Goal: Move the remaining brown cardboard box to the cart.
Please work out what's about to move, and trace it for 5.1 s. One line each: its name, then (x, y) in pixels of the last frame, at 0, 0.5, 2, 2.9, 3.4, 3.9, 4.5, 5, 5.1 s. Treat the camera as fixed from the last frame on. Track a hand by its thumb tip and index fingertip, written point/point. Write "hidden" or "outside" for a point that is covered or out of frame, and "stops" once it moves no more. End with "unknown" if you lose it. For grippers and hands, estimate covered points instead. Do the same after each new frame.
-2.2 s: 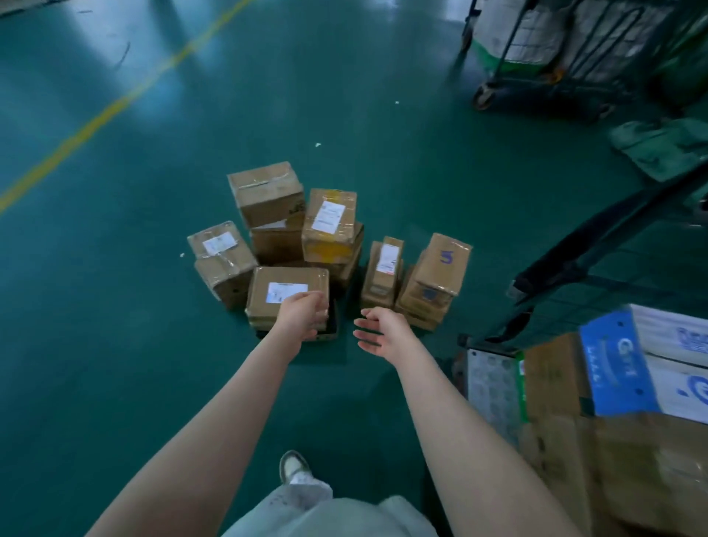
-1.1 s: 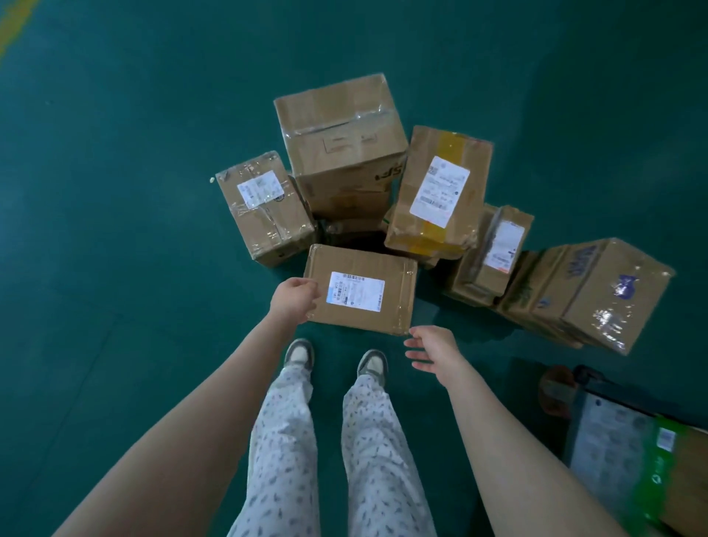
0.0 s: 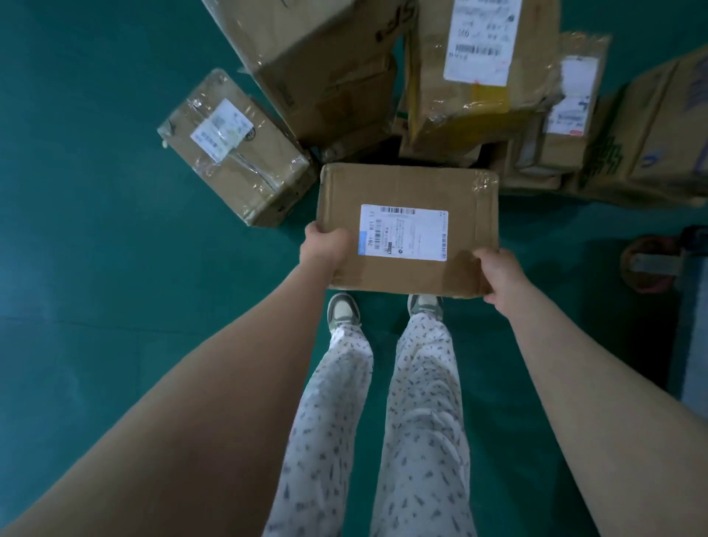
flat brown box with white and blue label: (407, 230) (607, 305) hidden hidden hidden hidden hidden hidden hidden
left hand: (340, 236)/(317, 224) (529, 285)/(470, 194) unknown
right hand: (475, 250)/(483, 251) (701, 380)/(652, 364) unknown

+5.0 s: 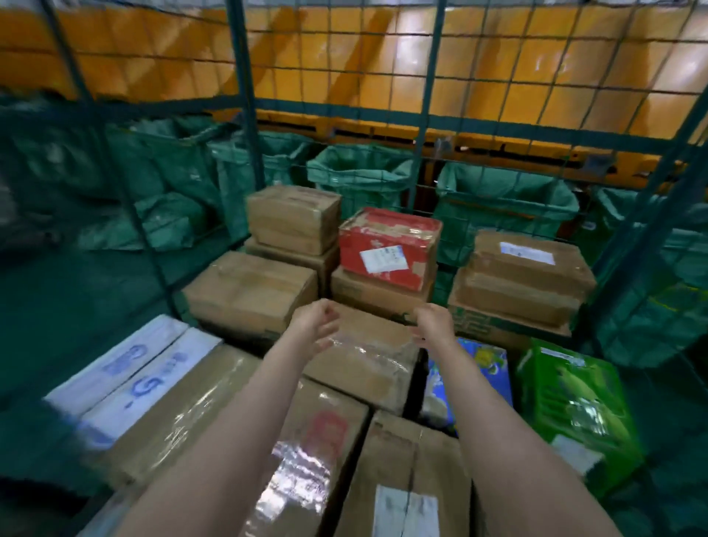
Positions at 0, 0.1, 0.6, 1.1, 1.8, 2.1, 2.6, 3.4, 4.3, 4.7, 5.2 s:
left hand: (333, 307)/(340, 309) (294, 323)/(306, 323) outside outside unknown
right hand: (410, 314)/(403, 314) (387, 327)/(377, 324) (180, 412)/(175, 392) outside outside outside unknown

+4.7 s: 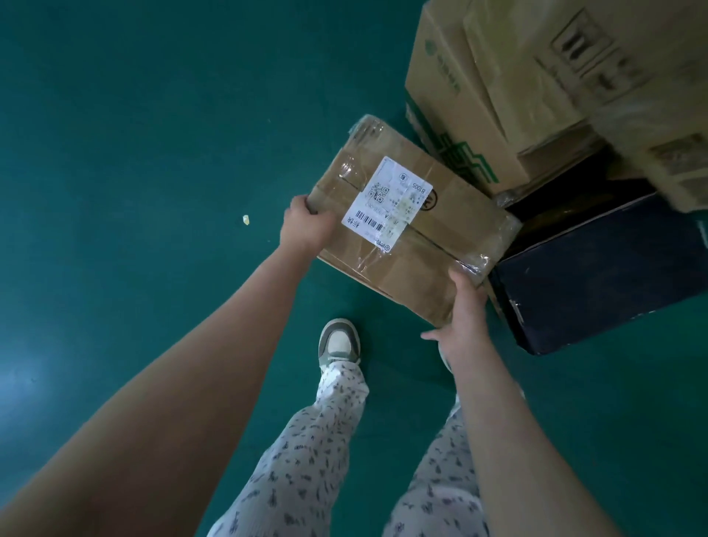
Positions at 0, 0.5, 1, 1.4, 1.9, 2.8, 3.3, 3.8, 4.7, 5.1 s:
taped brown box with oval logo and white label: (412, 221) (487, 310) hidden hidden hidden hidden hidden hidden hidden hidden
left hand: (332, 213)/(314, 202) (359, 313)/(316, 259) unknown
right hand: (449, 271)/(465, 280) (571, 378)/(581, 368) unknown

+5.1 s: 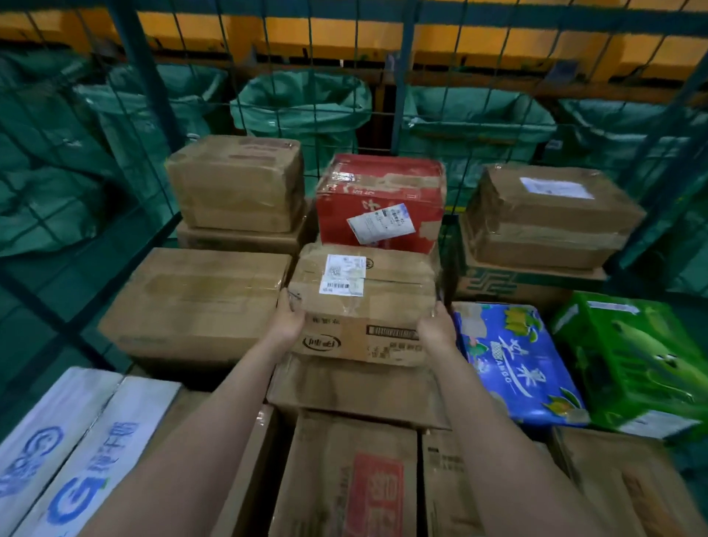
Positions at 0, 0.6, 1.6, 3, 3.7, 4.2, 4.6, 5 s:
taped brown box with oval logo and white label: (363, 301) (352, 284) (355, 294) stops
left hand: (307, 295)/(299, 289) (302, 287)/(267, 276) outside unknown
right hand: (425, 316)/(429, 301) (407, 297)/(436, 290) outside unknown

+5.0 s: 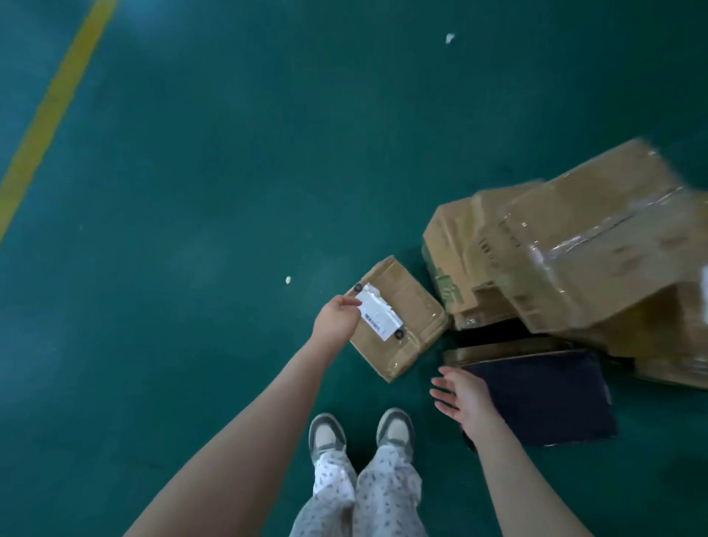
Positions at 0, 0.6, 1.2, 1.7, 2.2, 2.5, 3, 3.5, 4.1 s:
brown TARANIS cardboard box: (396, 317) (394, 320) (375, 327) (421, 265) hidden hidden hidden hidden hidden
left hand: (350, 312)/(359, 304) (347, 325)/(337, 312) (333, 310)/(317, 294) (227, 192)/(180, 132) unknown
right hand: (444, 376)/(436, 370) (402, 357)/(408, 364) (418, 376)/(425, 366) (599, 410)/(606, 366) unknown

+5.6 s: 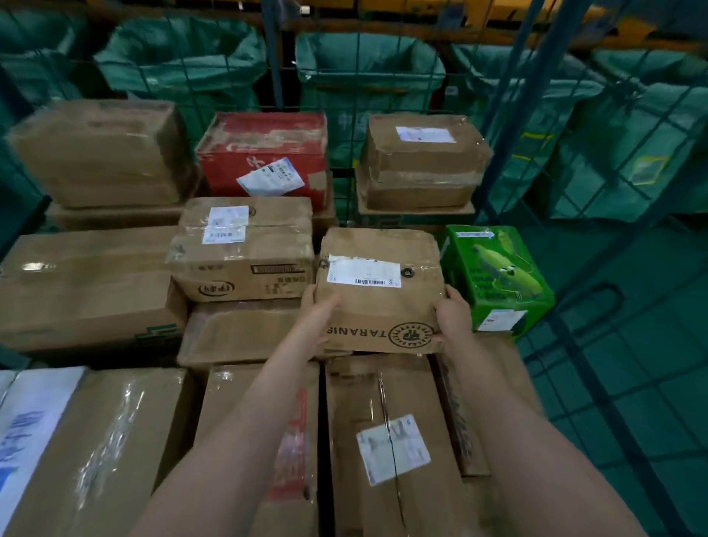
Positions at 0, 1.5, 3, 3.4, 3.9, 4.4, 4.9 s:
brown TARANIS cardboard box: (379, 288) (383, 254) hidden hidden hidden hidden hidden
left hand: (342, 302)/(323, 289) (341, 323)/(340, 322) outside unknown
right hand: (437, 299)/(440, 285) (419, 302)/(415, 285) outside outside outside outside outside

